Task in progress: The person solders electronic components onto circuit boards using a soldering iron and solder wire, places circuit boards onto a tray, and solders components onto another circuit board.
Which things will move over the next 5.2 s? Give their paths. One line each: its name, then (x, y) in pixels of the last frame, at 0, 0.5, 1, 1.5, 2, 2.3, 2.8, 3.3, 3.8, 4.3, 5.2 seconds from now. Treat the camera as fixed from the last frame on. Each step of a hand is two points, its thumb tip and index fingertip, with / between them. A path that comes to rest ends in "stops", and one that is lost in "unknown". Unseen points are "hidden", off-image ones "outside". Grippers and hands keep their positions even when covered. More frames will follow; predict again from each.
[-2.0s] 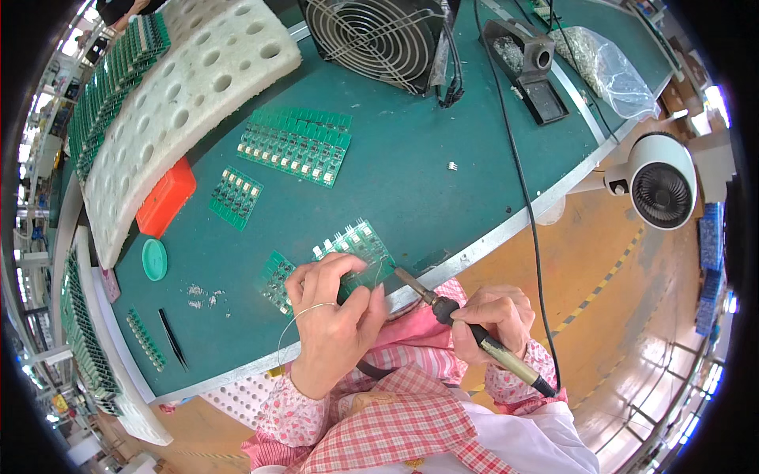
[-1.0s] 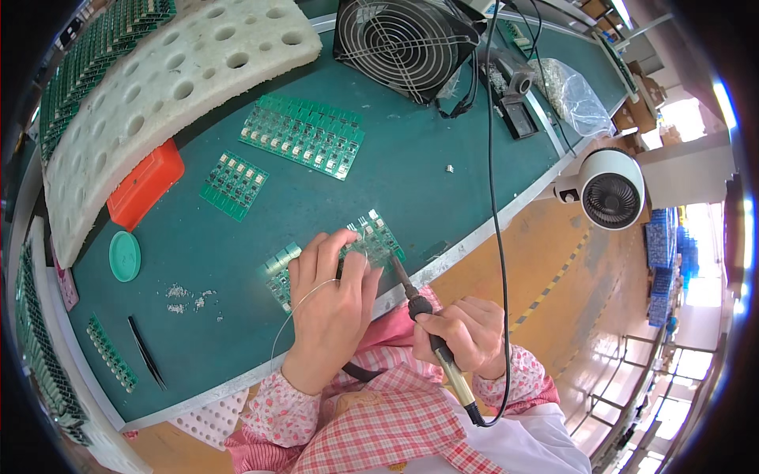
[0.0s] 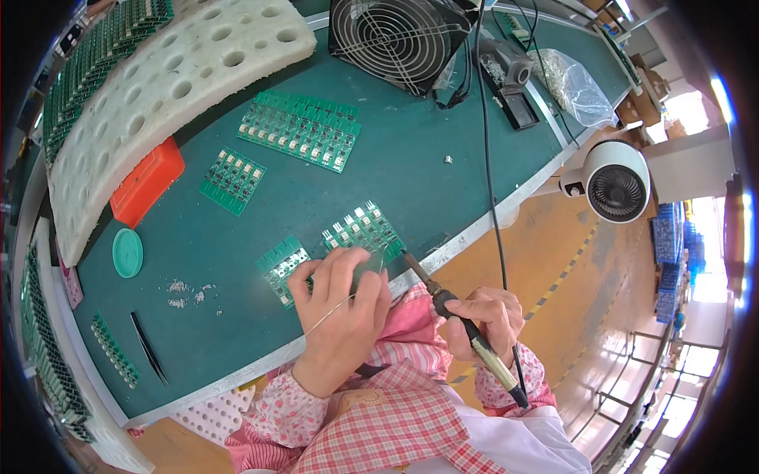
soldering iron: (460, 320) (451, 311) (426, 318) (437, 318) (451, 320) (442, 311) (457, 317) (434, 317) (460, 311) (474, 277) (478, 277)
right hand: (449, 304)/(453, 304) (439, 294)/(442, 295) (420, 307)/(418, 299) (428, 306)/(426, 299) (441, 307)/(438, 304) (432, 303)/(430, 297) (443, 304)/(442, 301) (428, 303)/(423, 298) (451, 297)/(452, 295) (475, 261)/(462, 263) (461, 268)/(454, 262)

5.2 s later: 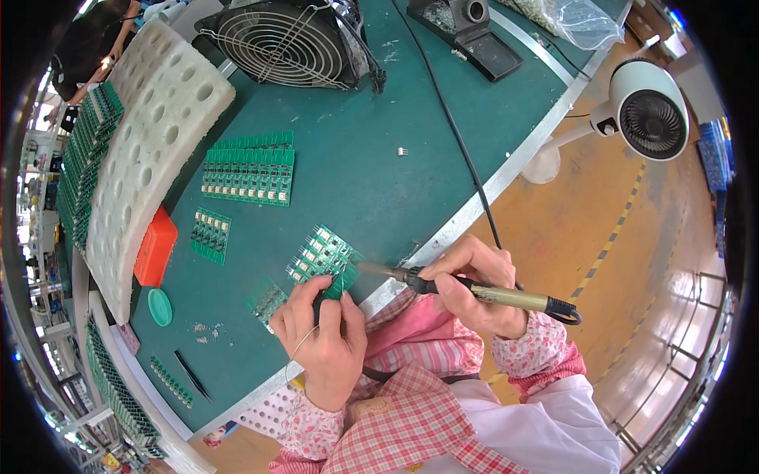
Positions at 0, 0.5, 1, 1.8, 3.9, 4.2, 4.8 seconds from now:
soldering iron: (457, 288) (445, 315) (417, 331) (425, 350) (452, 293) (433, 313) (392, 349)
solder wire: (305, 337) (305, 337) (317, 332) (295, 317) (294, 334) (302, 330) (307, 337)
left hand: (343, 298)/(339, 308) (342, 298)/(338, 306) (354, 293)/(346, 302) (354, 291)/(324, 296) (335, 302)/(329, 308) (341, 297)/(333, 300) (346, 306)/(335, 309)
right hand: (429, 284)/(428, 273) (425, 304)/(423, 301) (410, 316)/(393, 319) (419, 332)/(401, 337) (424, 288)/(422, 278) (419, 302)/(407, 306) (388, 340)/(372, 336)

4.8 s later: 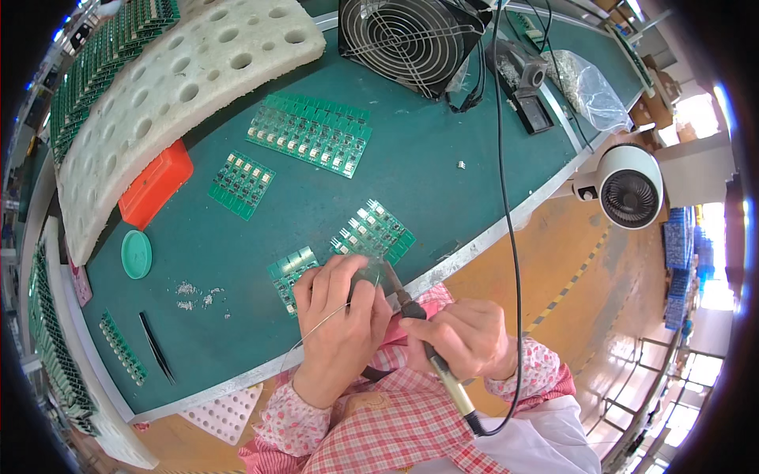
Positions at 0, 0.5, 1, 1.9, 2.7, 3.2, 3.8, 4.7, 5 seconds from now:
soldering iron: (426, 335) (456, 329) (454, 337) (458, 334) (457, 295) (451, 292) (451, 300) (462, 309) (476, 309)
solder wire: (324, 319) (334, 354) (288, 321) (310, 320) (308, 320) (309, 316) (307, 316) (282, 308) (279, 282)
left hand: (371, 293)/(365, 293) (380, 329)/(378, 326) (352, 294)/(344, 311) (367, 290)/(355, 307) (358, 288)/(352, 300) (354, 280)/(351, 290) (353, 280)/(350, 294) (343, 283)/(334, 291) (351, 277)/(331, 270)
right hand: (418, 328)/(412, 320) (435, 326)/(427, 316) (438, 326)/(434, 329) (444, 328)/(440, 327) (440, 289)/(438, 289) (433, 286)/(431, 285) (434, 293)/(430, 294) (452, 306)/(445, 302) (451, 310)/(459, 305)

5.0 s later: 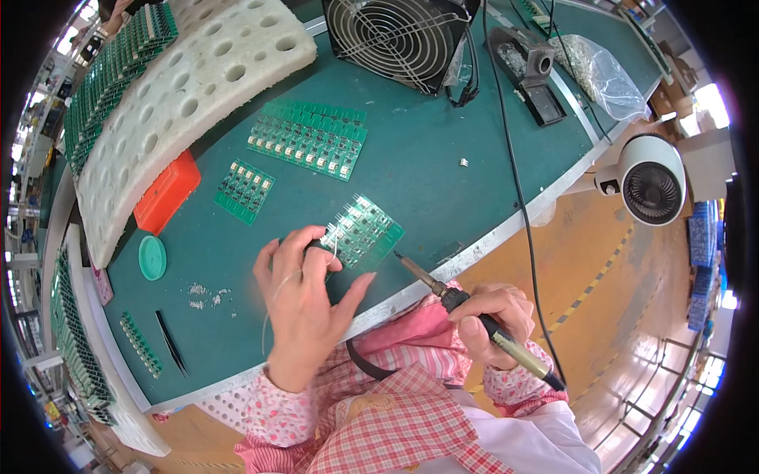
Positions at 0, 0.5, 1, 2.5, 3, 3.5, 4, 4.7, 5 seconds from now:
soldering iron: (477, 316) (459, 318) (455, 315) (437, 317) (439, 317) (471, 308) (448, 310) (472, 309) (475, 310)
solder wire: (282, 284) (319, 318) (326, 324) (326, 312) (327, 312) (310, 290) (314, 316) stops
left hand: (355, 279)/(332, 273) (361, 292)/(355, 294) (365, 296)/(360, 297) (367, 282)/(360, 280) (364, 281)/(359, 282) (371, 270)/(352, 274) (365, 285)/(357, 295) (363, 291)/(355, 302) (362, 293)/(356, 302)
right hand: (450, 316)/(459, 312) (435, 313)/(437, 313) (433, 311)/(435, 308) (417, 309)/(418, 311) (421, 312)/(421, 311) (451, 306)/(453, 302) (426, 307)/(426, 306) (449, 306)/(449, 304) (452, 310)/(456, 308)

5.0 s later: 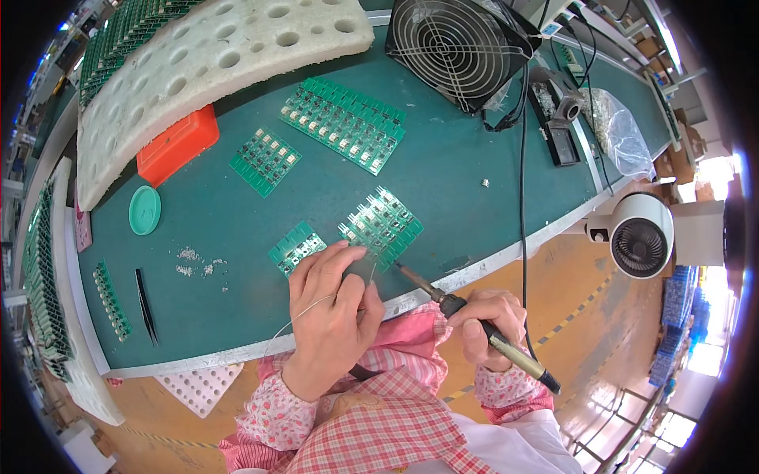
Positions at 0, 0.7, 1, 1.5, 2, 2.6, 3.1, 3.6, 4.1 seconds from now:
soldering iron: (474, 321) (467, 292) (467, 288) (483, 300) (447, 330) (409, 350) (426, 354) (414, 347) (424, 352)
solder wire: (308, 308) (316, 307) (312, 302) (296, 306) (295, 296) (305, 296) (305, 298) (307, 297) (290, 296)
left hand: (364, 289)/(357, 297) (362, 282)/(359, 285) (362, 281)/(355, 286) (346, 287)/(340, 296) (351, 286)/(347, 285) (358, 286)/(352, 282) (359, 286)/(351, 283) (361, 286)/(353, 282) (354, 283)/(342, 282)
right hand: (452, 318)/(456, 317) (446, 282)/(441, 286) (441, 279)/(436, 282) (459, 292)/(457, 296) (423, 323)/(427, 324) (392, 332)/(396, 335) (408, 337)/(407, 339) (400, 332)/(396, 331) (407, 340)/(405, 338)

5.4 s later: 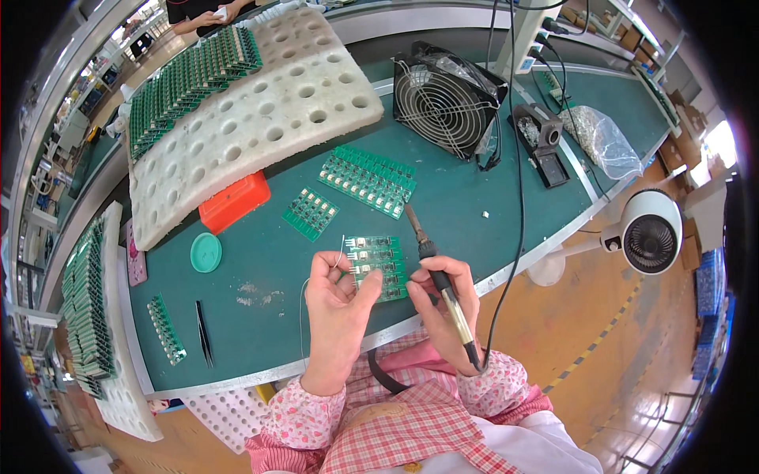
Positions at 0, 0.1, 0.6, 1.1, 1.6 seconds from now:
soldering iron: (439, 277) (437, 274) (430, 267) (414, 262) (503, 259)
solder wire: (302, 289) (300, 293) (289, 305) (281, 313) (282, 301)
green circuit board panel with pins: (376, 268) (373, 270) (355, 273) (341, 276) (350, 260)
left hand: (378, 272)/(350, 262) (375, 276)/(348, 267) (364, 286)/(337, 274) (354, 291)/(329, 269) (357, 276)/(331, 263)
right hand: (406, 289)/(424, 263) (404, 288)/(423, 259) (397, 280)/(411, 251) (385, 277)/(393, 249) (491, 266)/(494, 251)

